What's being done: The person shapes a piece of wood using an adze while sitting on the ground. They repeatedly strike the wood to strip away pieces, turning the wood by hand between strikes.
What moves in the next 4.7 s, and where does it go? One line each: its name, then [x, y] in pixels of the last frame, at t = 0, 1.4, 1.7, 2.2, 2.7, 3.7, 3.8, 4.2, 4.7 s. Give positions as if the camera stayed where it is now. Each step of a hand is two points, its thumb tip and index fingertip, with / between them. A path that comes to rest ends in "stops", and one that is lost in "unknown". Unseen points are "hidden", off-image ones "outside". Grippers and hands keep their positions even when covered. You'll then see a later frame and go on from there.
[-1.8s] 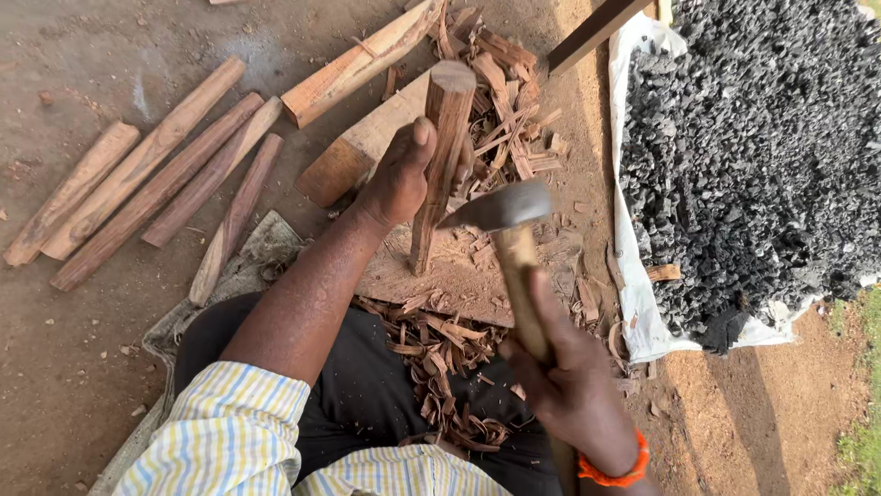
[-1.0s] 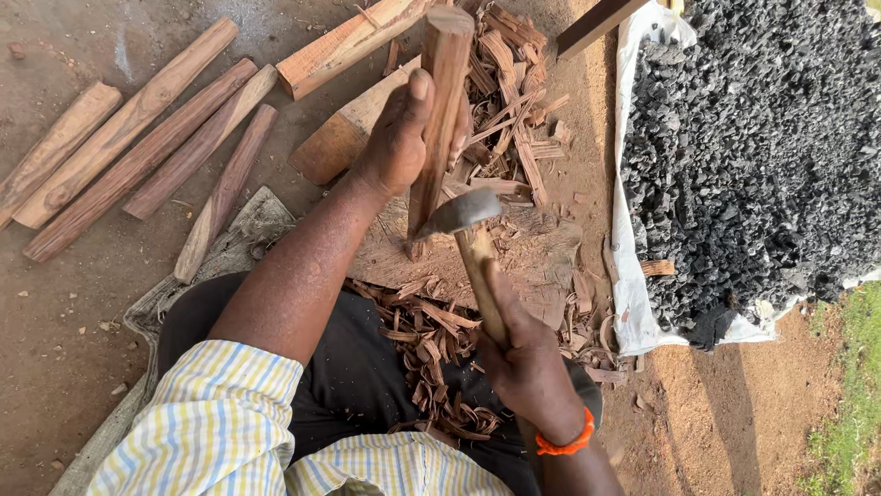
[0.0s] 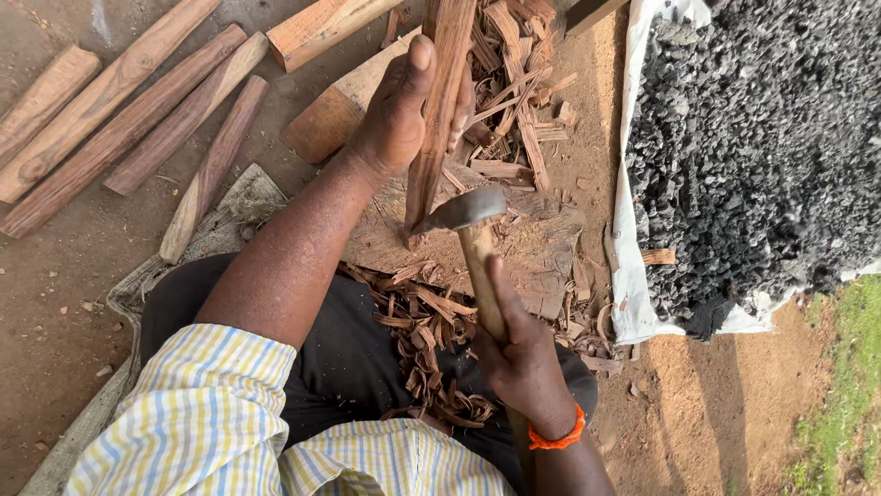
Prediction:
steel adze with wooden handle: [483, 273] [457, 286] [502, 285] [477, 275] [491, 263] [471, 268] [481, 271] [463, 278] [440, 279]
tapered reddish-brown wooden stick: [438, 110] [416, 120] [410, 115] [415, 117] [425, 118] [414, 107] [415, 104] [401, 102] [334, 138]
left hand: [413, 61]/[460, 106] [393, 36]/[440, 79] [391, 45]/[432, 63] [378, 29]/[441, 83] [398, 43]/[458, 96] [381, 26]/[446, 97] [378, 19]/[447, 87] [354, 24]/[413, 94] [328, 65]/[329, 88]
right hand: [475, 331]/[498, 254] [464, 340]/[469, 273] [486, 341]/[508, 273] [468, 330]/[484, 257] [500, 328]/[536, 251] [465, 321]/[486, 245] [471, 333]/[492, 256] [461, 326]/[472, 249] [431, 331]/[453, 253]

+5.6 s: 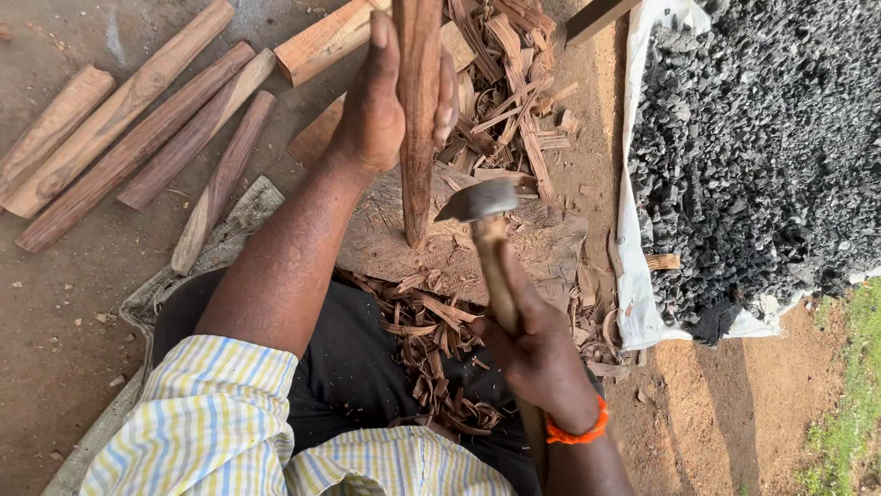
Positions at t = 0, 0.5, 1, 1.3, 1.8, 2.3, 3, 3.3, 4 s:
steel adze with wooden handle: [498, 273] [492, 272] [485, 273] [483, 279] [463, 280] [461, 280] [576, 292] [483, 276] [549, 289]
tapered reddish-brown wooden stick: [417, 107] [408, 108] [397, 109] [395, 115] [400, 114] [401, 114] [424, 107] [426, 119] [429, 107]
left hand: [372, 31]/[440, 92] [362, 25]/[432, 77] [358, 16]/[425, 70] [340, 14]/[411, 67] [356, 7]/[412, 47] [362, 14]/[406, 46] [399, 55]/[450, 83] [409, 61]/[451, 90] [405, 60]/[451, 85]
right hand: [491, 314]/[527, 230] [479, 322]/[503, 240] [477, 329]/[493, 246] [477, 334]/[497, 253] [464, 331]/[483, 253] [456, 326]/[474, 251] [525, 336]/[605, 256] [486, 319]/[521, 241] [507, 326]/[568, 247]

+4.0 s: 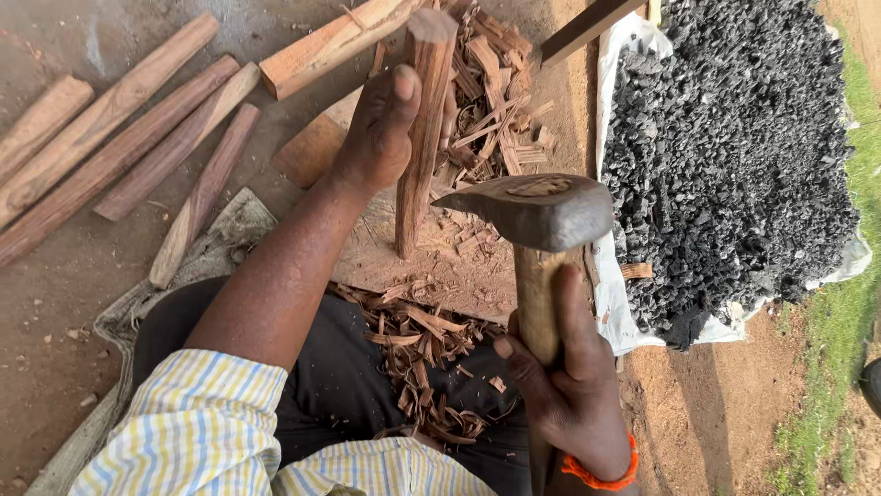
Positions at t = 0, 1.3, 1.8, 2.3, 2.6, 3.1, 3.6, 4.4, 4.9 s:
steel adze with wooden handle: [540, 303] [612, 328] [575, 313] [566, 309] [504, 288] [507, 278] [505, 290] [465, 294] [458, 295]
tapered reddish-brown wooden stick: [421, 132] [430, 153] [426, 143] [424, 139] [419, 130] [418, 127] [411, 135] [398, 137] [398, 136]
left hand: [399, 89]/[441, 110] [415, 99]/[458, 126] [409, 85]/[455, 115] [407, 79]/[450, 118] [399, 76]/[445, 104] [394, 68]/[446, 100] [381, 65]/[440, 88] [373, 56]/[423, 78] [369, 46]/[413, 68]
right hand: [501, 339]/[556, 263] [538, 368]/[649, 281] [519, 352]/[592, 268] [513, 347]/[576, 267] [491, 337]/[526, 254] [486, 327]/[524, 245] [483, 337]/[515, 253] [475, 328]/[495, 248] [453, 338]/[466, 262]

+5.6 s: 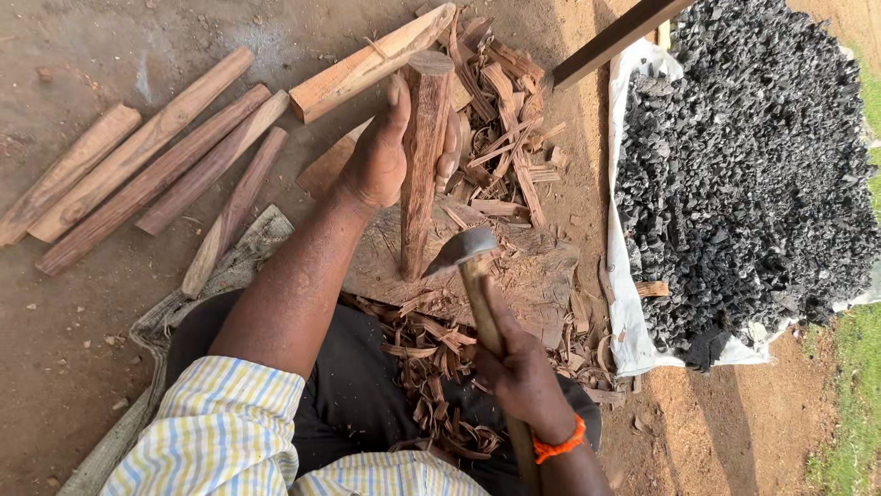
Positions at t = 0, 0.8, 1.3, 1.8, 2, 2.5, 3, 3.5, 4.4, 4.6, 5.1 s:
steel adze with wooden handle: [485, 311] [568, 318] [510, 299] [479, 291] [515, 292] [480, 307] [494, 292] [482, 295] [461, 313] [517, 312] [510, 319]
tapered reddish-brown wooden stick: [423, 165] [432, 155] [434, 146] [434, 144] [430, 142] [435, 152] [421, 147] [421, 140] [406, 144] [403, 146] [401, 157]
left hand: [390, 91]/[454, 131] [413, 90]/[463, 142] [405, 81]/[461, 127] [412, 86]/[466, 136] [407, 79]/[469, 110] [417, 83]/[468, 138] [400, 77]/[463, 80] [408, 68]/[465, 100] [384, 65]/[436, 95] [375, 66]/[428, 96] [395, 58]/[408, 100]
right hand: [476, 354]/[493, 276] [538, 356]/[622, 277] [494, 344]/[527, 265] [487, 337]/[519, 257] [487, 338]/[521, 257] [468, 351]/[485, 270] [476, 343]/[503, 258] [476, 349]/[497, 268] [458, 354]/[463, 278] [494, 353]/[521, 280] [488, 351]/[515, 280]

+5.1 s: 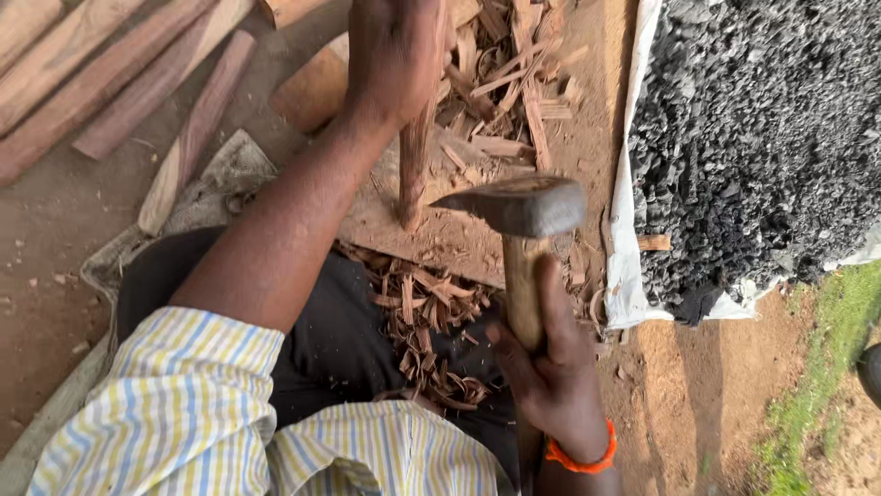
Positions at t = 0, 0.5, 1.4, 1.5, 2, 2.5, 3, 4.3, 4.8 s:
steel adze with wooden handle: [524, 291] [485, 275] [483, 260] [468, 278] [464, 275] [473, 276] [491, 260] [556, 288] [529, 279]
tapered reddish-brown wooden stick: [420, 96] [445, 86] [442, 76] [429, 85] [411, 79] [423, 76] [438, 74] [427, 76] [422, 77]
left hand: outside/[434, 27] outside/[477, 53] outside/[472, 40] outside/[466, 34] outside/[446, 15] outside/[458, 11] outside/[485, 53] outside/[474, 34] outside/[457, 37]
right hand: [496, 321]/[538, 250] [472, 318]/[497, 242] [479, 305]/[509, 224] [472, 304]/[495, 221] [462, 299]/[484, 221] [458, 311]/[483, 237] [479, 306]/[507, 222] [515, 321]/[581, 249] [499, 316]/[558, 241]

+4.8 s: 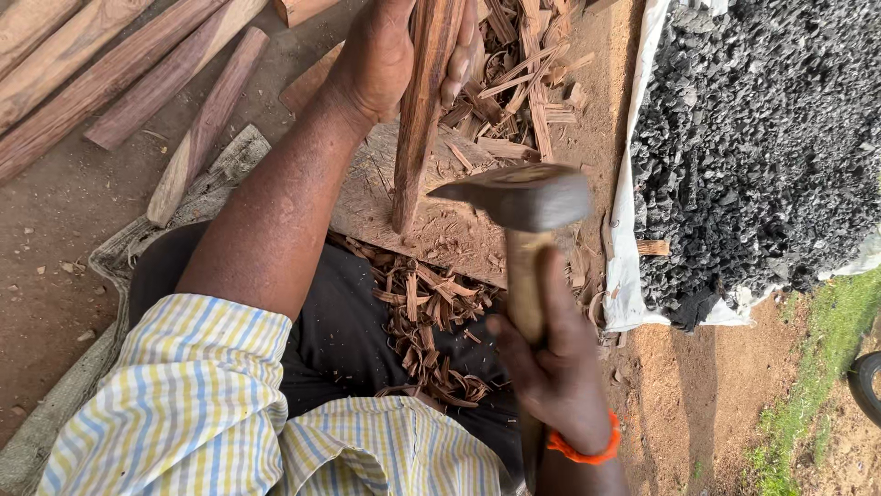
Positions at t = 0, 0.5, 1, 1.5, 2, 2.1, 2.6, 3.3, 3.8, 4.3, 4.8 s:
steel adze with wooden handle: [527, 284] [526, 282] [499, 298] [499, 281] [478, 271] [459, 269] [472, 278] [506, 283] [486, 284] [507, 279] [492, 279]
tapered reddish-brown wooden stick: [424, 85] [422, 84] [427, 85] [421, 81] [423, 84] [419, 89] [427, 92] [404, 91] [405, 93] [428, 73] [467, 98]
left hand: outside/[458, 47] outside/[461, 52] outside/[461, 69] outside/[452, 30] outside/[451, 21] outside/[449, 20] outside/[437, 19] outside/[439, 41] outside/[435, 44] outside/[456, 48] outside/[512, 4]
right hand: [497, 320]/[556, 247] [497, 321]/[551, 245] [470, 331]/[509, 260] [477, 323]/[513, 251] [464, 313]/[494, 244] [451, 308]/[470, 238] [459, 315]/[487, 244] [476, 322]/[513, 246] [462, 328]/[491, 252] [489, 319]/[528, 253] [470, 307]/[512, 243]

